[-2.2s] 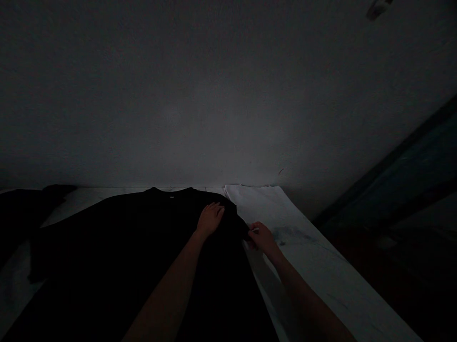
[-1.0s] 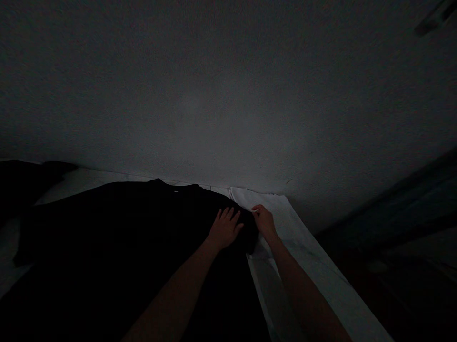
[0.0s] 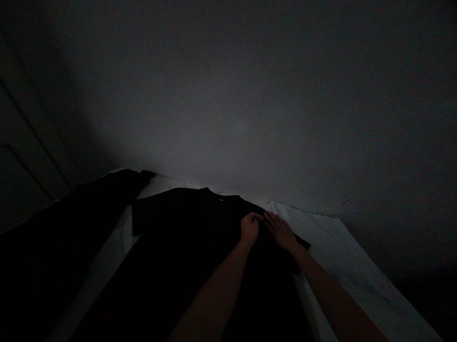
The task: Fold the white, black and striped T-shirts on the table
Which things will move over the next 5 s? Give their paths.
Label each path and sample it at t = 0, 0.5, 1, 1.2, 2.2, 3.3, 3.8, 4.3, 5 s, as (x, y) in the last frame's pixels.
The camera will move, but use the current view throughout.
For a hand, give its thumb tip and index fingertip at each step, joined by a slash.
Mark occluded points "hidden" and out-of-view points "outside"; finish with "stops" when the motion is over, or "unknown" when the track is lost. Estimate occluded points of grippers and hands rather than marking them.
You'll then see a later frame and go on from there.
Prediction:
black T-shirt with white neck label: (196, 276) (196, 276) (196, 276) (196, 276) (196, 276) (196, 276) (202, 278) (194, 283) (217, 296)
left hand: (255, 222)/(265, 218) (203, 211)/(203, 202) (201, 212)/(197, 200) (187, 207)/(180, 197) (185, 210)/(188, 200) (132, 302)/(142, 268) (162, 246)/(161, 228) (154, 243)/(145, 225) (164, 313)/(176, 288)
right hand: (268, 226)/(263, 215) (207, 208)/(204, 204) (199, 198)/(199, 191) (198, 198)/(199, 190) (249, 231)/(255, 222) outside (156, 207)/(151, 201) (163, 199)/(155, 197) (216, 199)/(212, 199)

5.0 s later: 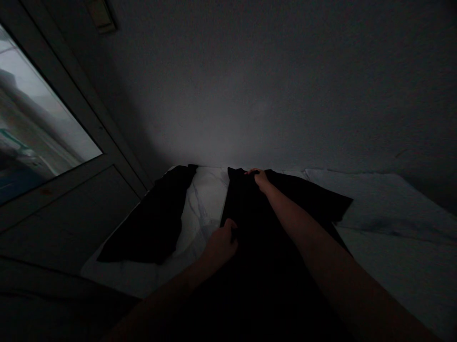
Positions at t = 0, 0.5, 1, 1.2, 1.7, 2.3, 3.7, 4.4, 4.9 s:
black T-shirt with white neck label: (266, 242) (265, 243) (259, 239) (260, 236) (261, 236) (275, 238) (288, 260) (285, 255) (284, 247)
left hand: (232, 241)/(236, 228) (261, 237)/(260, 230) (233, 170)/(234, 168) (236, 168)/(237, 168) (242, 176)/(247, 172) (240, 239)/(246, 224) outside outside (265, 213)/(272, 205)
right hand: (250, 173)/(247, 174) (258, 172)/(254, 176) (257, 185)/(259, 184) (262, 184)/(262, 183) (262, 190)/(269, 178) (247, 259)/(239, 239) outside outside (305, 215)/(301, 207)

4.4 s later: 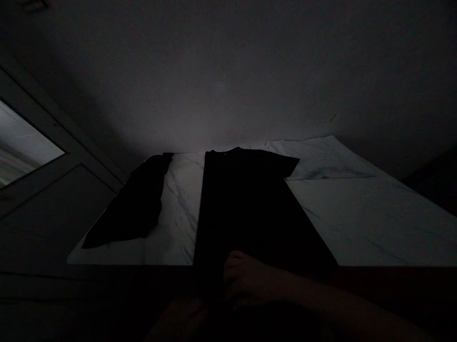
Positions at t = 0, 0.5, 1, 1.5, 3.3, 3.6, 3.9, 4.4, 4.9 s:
black T-shirt with white neck label: (248, 209) (246, 203) (247, 194) (236, 197) (244, 204) (240, 204) (230, 204) (227, 202) (227, 199)
left hand: (200, 319)/(216, 314) (230, 180)/(236, 173) (255, 150)/(254, 148) (214, 155)/(214, 156) (264, 145)/(260, 144) unknown
right hand: (233, 314)/(227, 305) (263, 176)/(260, 171) (288, 155)/(293, 151) (237, 160)/(240, 158) (285, 190)/(289, 186) (281, 192)/(281, 190) (256, 204)/(252, 201) (247, 209)/(246, 200) (247, 182)/(243, 174)

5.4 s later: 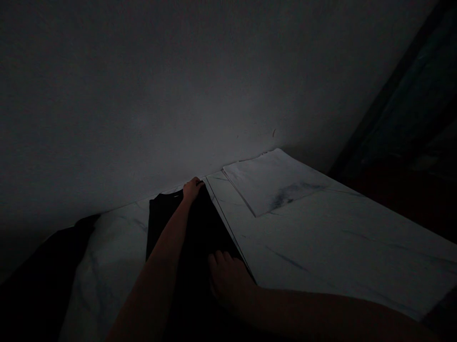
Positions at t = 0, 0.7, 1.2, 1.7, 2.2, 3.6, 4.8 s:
black T-shirt with white neck label: (191, 261) (193, 257) (195, 264) (195, 264) (198, 279) (202, 286) (199, 299)
left hand: (202, 183)/(200, 183) (206, 186)/(205, 180) (216, 242)/(221, 229) outside/(271, 330) outside outside outside
right hand: (212, 277)/(209, 266) (213, 234)/(204, 226) (219, 283)/(211, 258) outside outside outside outside

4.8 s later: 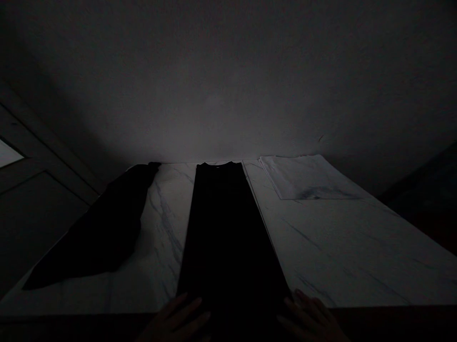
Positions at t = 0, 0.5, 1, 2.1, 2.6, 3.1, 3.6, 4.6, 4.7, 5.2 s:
black T-shirt with white neck label: (227, 226) (226, 228) (226, 230) (226, 206) (226, 210) (227, 216) (227, 216) (233, 218) (242, 215) (321, 149)

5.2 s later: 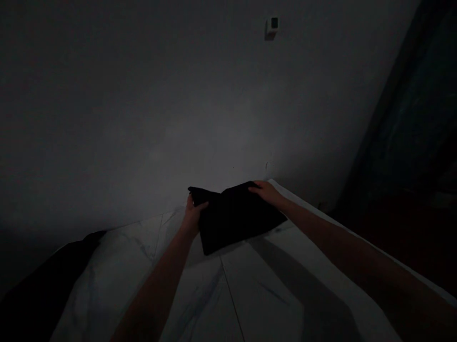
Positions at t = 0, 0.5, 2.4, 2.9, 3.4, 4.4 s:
black T-shirt with white neck label: (236, 215) (261, 209) (254, 216) stops
plain black T-shirt: (39, 290) (39, 290) outside outside outside outside
left hand: (209, 203)/(200, 193) (241, 220)/(230, 208) (45, 309)/(48, 302) (109, 306)/(115, 298) outside (143, 271)/(140, 268)
right hand: (248, 190)/(244, 190) (275, 200)/(276, 200) unknown

